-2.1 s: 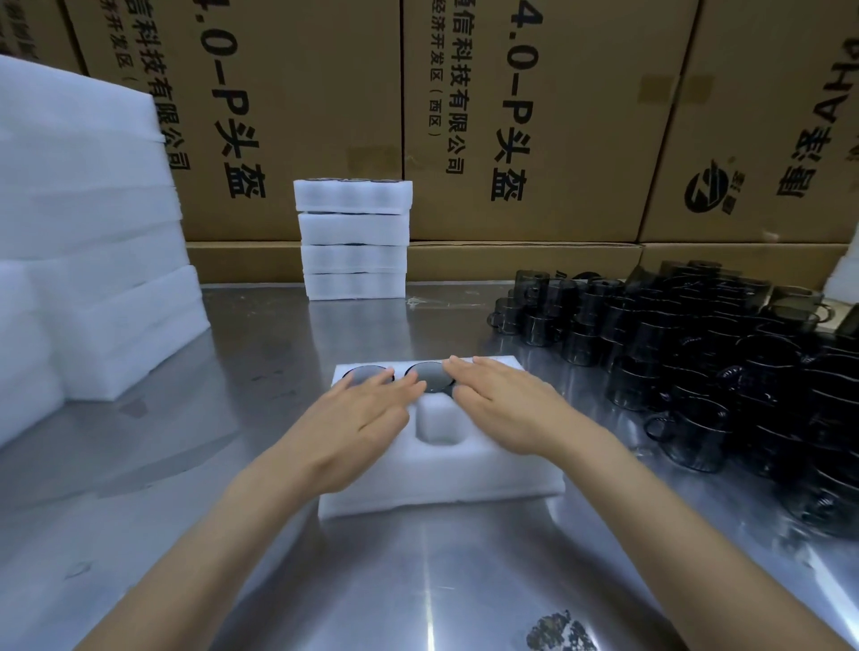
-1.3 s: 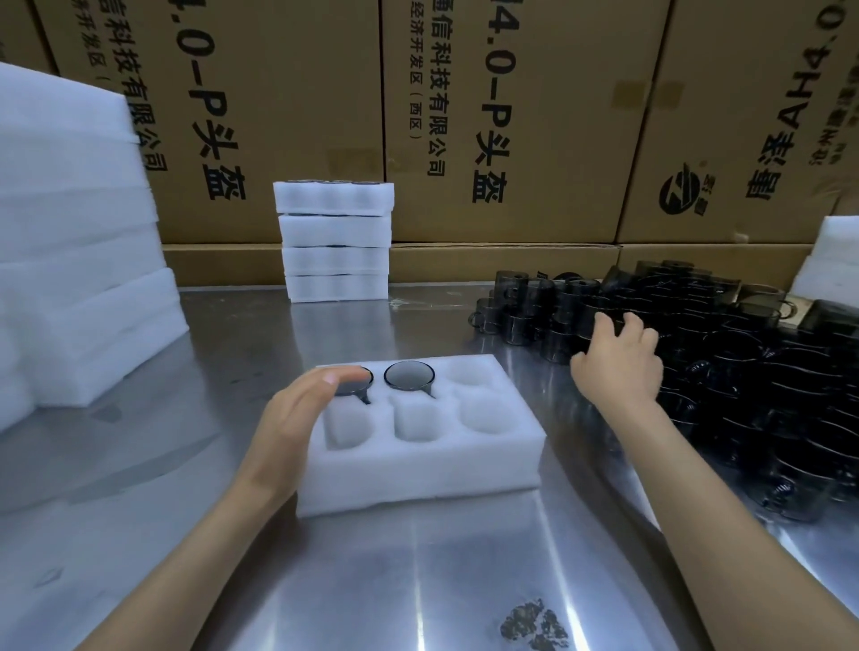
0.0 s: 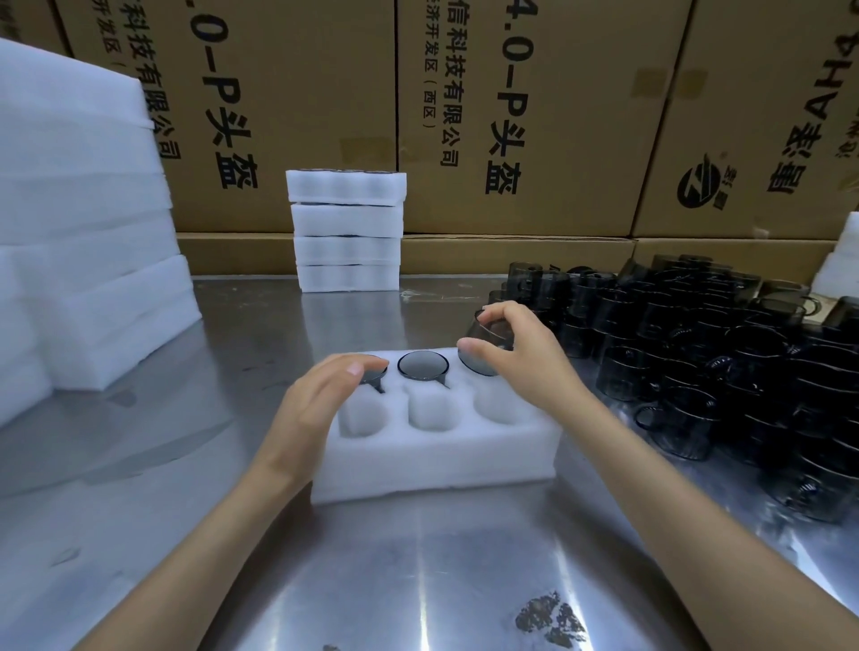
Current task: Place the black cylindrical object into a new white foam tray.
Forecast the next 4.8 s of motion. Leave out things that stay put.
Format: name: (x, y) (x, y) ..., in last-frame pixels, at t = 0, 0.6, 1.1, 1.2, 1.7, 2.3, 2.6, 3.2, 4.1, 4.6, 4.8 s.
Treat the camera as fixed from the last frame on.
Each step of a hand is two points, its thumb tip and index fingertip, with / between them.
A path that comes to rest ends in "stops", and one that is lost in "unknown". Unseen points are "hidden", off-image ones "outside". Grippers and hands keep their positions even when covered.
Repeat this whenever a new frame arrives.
dark glass mug: hidden hidden hidden hidden hidden hidden (605, 413) (594, 354) (344, 389) (350, 405) (349, 407)
left hand: (357, 367)/(390, 368) (365, 369)/(394, 368) (491, 397)/(488, 325) (487, 393)/(483, 332) (491, 393)/(478, 364) (447, 382)/(438, 400) (388, 351)/(421, 362) (279, 360)/(323, 353) (287, 363)/(331, 360) (278, 341)/(326, 330) (294, 376)/(340, 354)
right hand: (458, 338)/(476, 324) (450, 360)/(469, 343) (507, 343)/(485, 317) (503, 346)/(482, 325) (511, 354)/(496, 344) (587, 373)/(580, 343) (592, 388)/(573, 358) (585, 322)/(610, 329) (307, 370)/(352, 373) (352, 363)/(369, 337) (367, 390)/(358, 348)

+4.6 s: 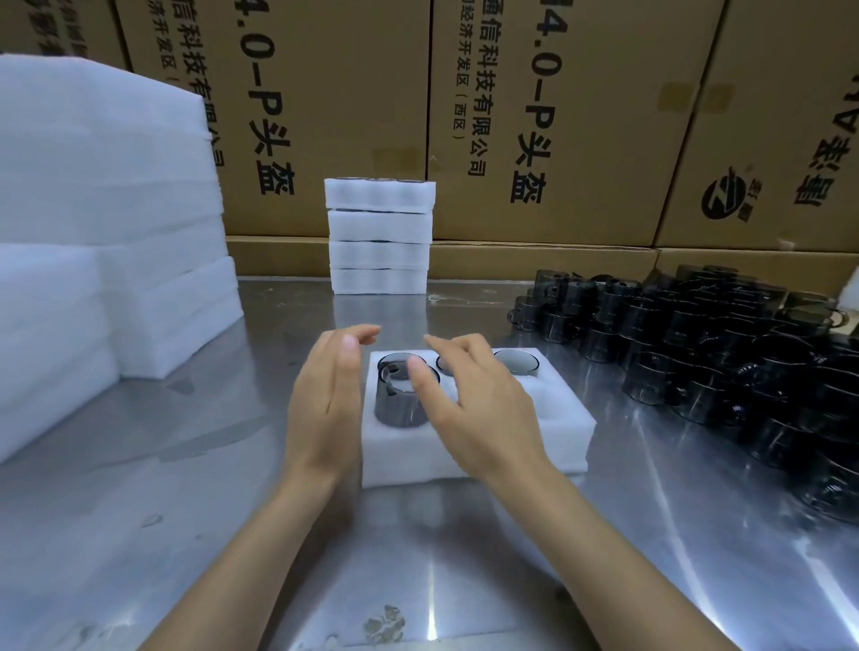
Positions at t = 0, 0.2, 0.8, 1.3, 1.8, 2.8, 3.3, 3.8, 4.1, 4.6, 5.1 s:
dark glass mug: hidden hidden hidden hidden (620, 385) (483, 383) (471, 396) (475, 399) (472, 405) (481, 404) (481, 404)
left hand: (344, 335)/(382, 327) (360, 366)/(394, 349) (371, 416)/(395, 415) (326, 393)/(365, 391) (329, 389)/(366, 393) (345, 393)/(381, 398) (353, 394)/(386, 403) (447, 440)/(457, 393) (454, 439)/(461, 420) (476, 446)/(451, 430) (473, 445)/(461, 426)
right hand: (408, 357)/(417, 335) (418, 383)/(407, 345) (408, 428)/(403, 376) (641, 364)/(632, 344) (586, 374)/(614, 404) (473, 379)/(479, 381) (460, 396)/(467, 409) (497, 395)/(474, 354) (484, 406)/(465, 373) (659, 349)/(657, 324) (728, 354)/(728, 344)

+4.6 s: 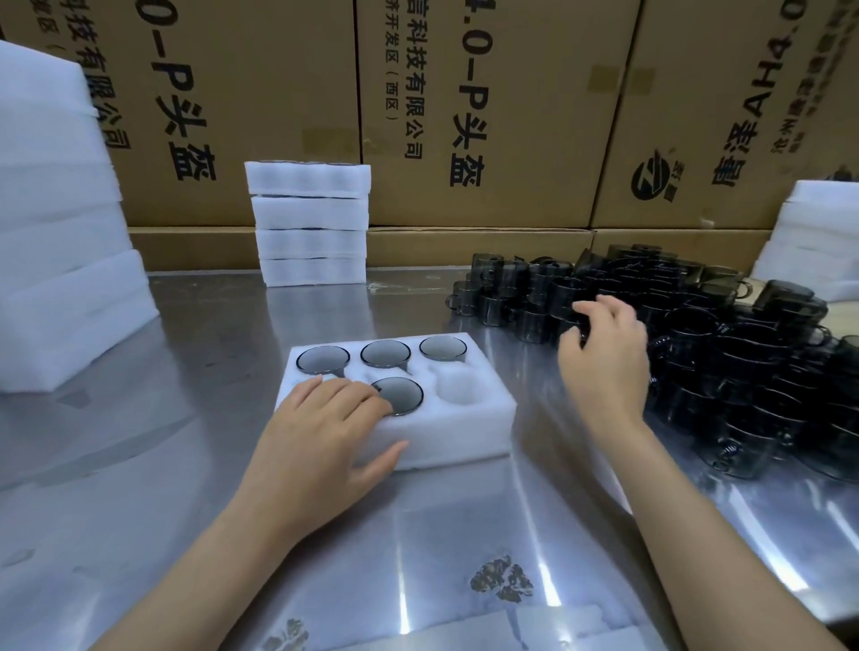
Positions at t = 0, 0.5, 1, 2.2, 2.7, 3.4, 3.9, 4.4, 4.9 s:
white foam tray: (396, 400) (396, 400) (396, 400) (396, 400) (396, 400) (396, 400) (396, 400) (393, 401) (367, 336)
dark glass mug: (322, 360) (322, 360) (322, 360) (322, 360) (322, 360) (322, 360) (322, 360) (319, 358) (310, 308)
dark glass mug: (385, 354) (385, 354) (385, 354) (385, 354) (385, 354) (385, 354) (385, 354) (383, 353) (365, 305)
dark glass mug: (443, 348) (443, 348) (443, 348) (443, 348) (443, 348) (443, 348) (443, 348) (437, 346) (413, 297)
dark glass mug: (312, 403) (312, 403) (312, 403) (312, 403) (312, 403) (312, 403) (312, 403) (309, 400) (294, 323)
dark glass mug: (396, 395) (396, 395) (396, 395) (396, 395) (396, 395) (396, 395) (396, 395) (389, 392) (364, 323)
dark glass mug: hidden hidden (683, 332) (452, 341) (460, 370) (462, 382) (450, 386) (457, 383) (425, 315)
left hand: (396, 438)/(372, 423) (391, 438)/(382, 418) (393, 438)/(383, 420) (395, 439)/(383, 422) (395, 442)/(382, 422) (422, 443)/(417, 380) (459, 466)/(447, 407) (317, 387)/(292, 362) (275, 329)/(293, 307)
right hand: (578, 327)/(577, 302) (642, 328)/(643, 318) (676, 334)/(669, 330) (438, 362)/(439, 296) (429, 363)/(455, 336) (491, 331)/(476, 299) (458, 385)/(434, 361) (469, 359)/(446, 378) (433, 325)/(430, 321)

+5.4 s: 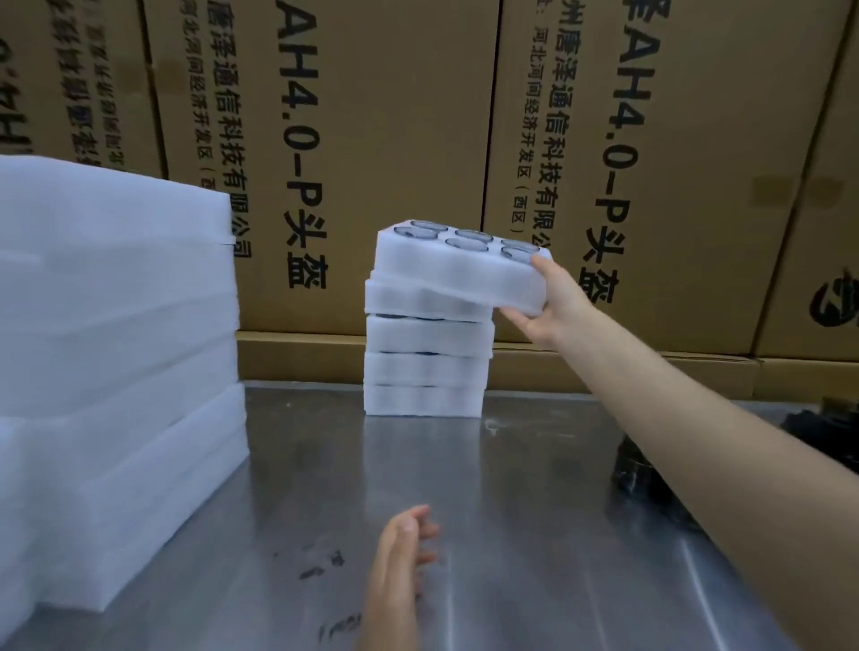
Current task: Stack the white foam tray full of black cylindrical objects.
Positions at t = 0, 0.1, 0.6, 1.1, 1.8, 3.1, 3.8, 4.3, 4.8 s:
white foam tray: (463, 266) (444, 243) (425, 261) (430, 264) (436, 267) stops
dark glass mug: (428, 226) (417, 210) hidden hidden hidden hidden hidden hidden hidden
dark glass mug: (472, 235) (459, 217) hidden hidden hidden hidden hidden hidden hidden
dark glass mug: (521, 247) (501, 224) hidden hidden hidden hidden hidden hidden hidden
dark glass mug: (416, 232) (402, 217) hidden hidden hidden hidden hidden hidden hidden
dark glass mug: (466, 244) (449, 224) hidden hidden hidden hidden hidden hidden hidden
dark glass mug: (521, 255) (498, 232) hidden hidden hidden hidden hidden hidden hidden
left hand: (406, 526)/(431, 508) (413, 537)/(441, 514) (425, 535)/(442, 505) (451, 532)/(463, 523) (462, 555)/(454, 510) outside outside outside outside
right hand: (524, 256)/(528, 273) (501, 229)/(505, 248) (455, 259)/(474, 264) (471, 272)/(486, 286) (473, 386)/(491, 390) outside outside outside (838, 648)/(805, 615)

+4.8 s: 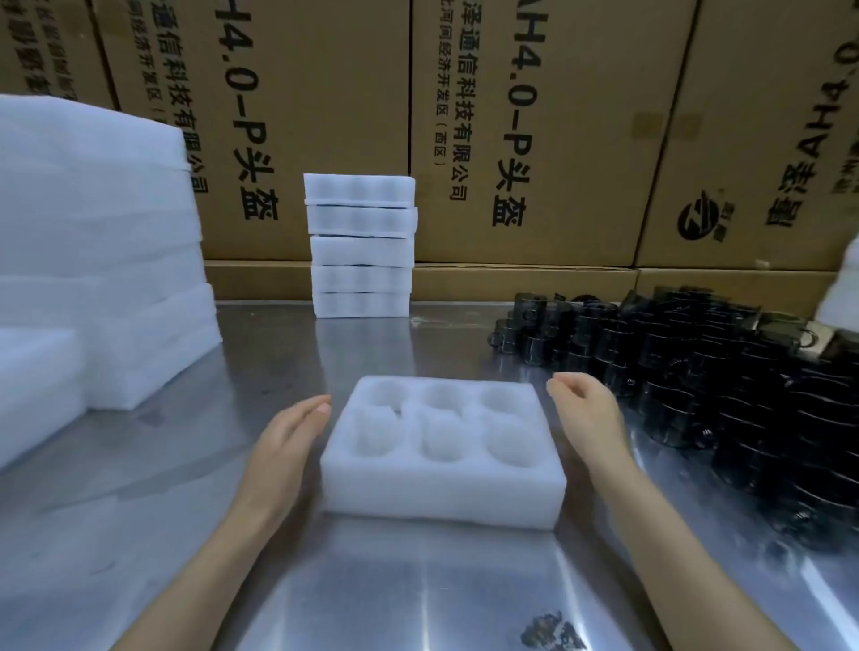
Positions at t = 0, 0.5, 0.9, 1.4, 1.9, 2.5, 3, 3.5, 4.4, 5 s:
dark glass mug: hidden hidden (606, 329) (465, 344) (388, 377) (384, 399) (385, 400) (394, 401) stops
dark glass mug: hidden hidden hidden hidden hidden hidden hidden hidden (675, 360) (462, 366)
left hand: (321, 405)/(336, 393) (351, 413)/(378, 423) (353, 416)/(381, 424) (344, 411)/(379, 423) (326, 400)/(368, 408) (314, 394)/(354, 393) (372, 423)/(387, 393) (345, 408)/(372, 385) (378, 439)/(393, 417) (388, 450)/(401, 420)
right hand: (552, 377)/(551, 373) (591, 342)/(609, 322) (607, 333)/(611, 327) (451, 301)/(470, 334) (364, 356)/(402, 374) (380, 327)/(394, 362) (416, 403)/(397, 383) (501, 342)/(487, 328) (657, 364)/(693, 345) (463, 361)/(450, 337)

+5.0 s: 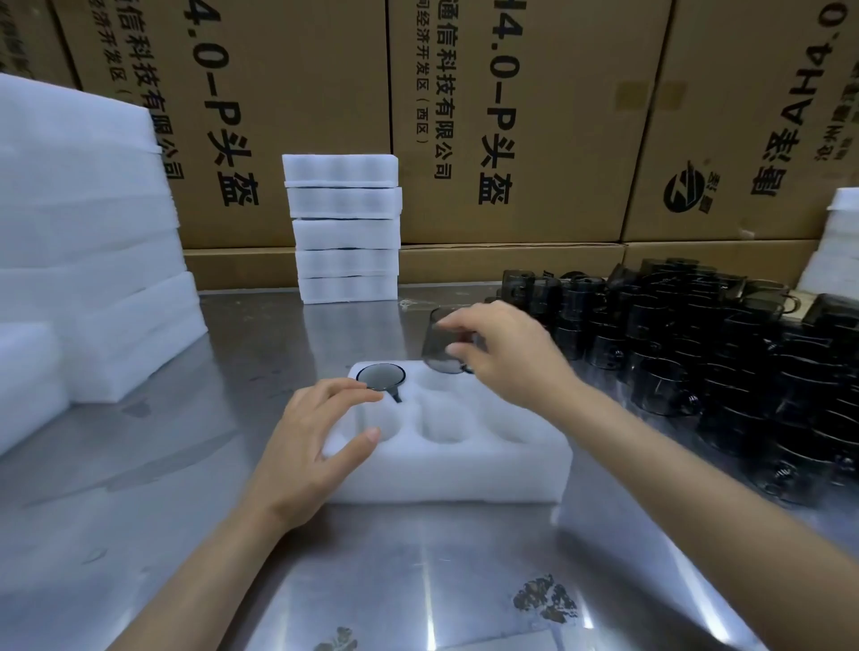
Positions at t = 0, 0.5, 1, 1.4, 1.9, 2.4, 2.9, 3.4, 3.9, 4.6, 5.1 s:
dark glass mug: (448, 341) (439, 367) (440, 374) stops
dark glass mug: hidden hidden hidden hidden hidden (588, 372) (554, 331) (496, 360) (495, 366) (491, 374) (494, 373)
left hand: (377, 428)/(389, 399) (378, 428)/(390, 400) (406, 406)/(419, 361) (436, 418)/(436, 368) (409, 403)/(412, 413) (440, 464)/(420, 420) (443, 468)/(423, 433) (445, 467)/(423, 436) (436, 376)/(436, 386) (490, 399)/(484, 364) (435, 403)/(432, 418)
right hand: (451, 338)/(436, 315) (438, 365)/(422, 350) (481, 366)/(450, 335) (473, 384)/(443, 361) (597, 373)/(626, 353) (593, 379)/(574, 350) (524, 330)/(555, 296) (464, 371)/(488, 328) (548, 312)/(519, 296) (516, 356)/(493, 369) (612, 352)/(621, 323)

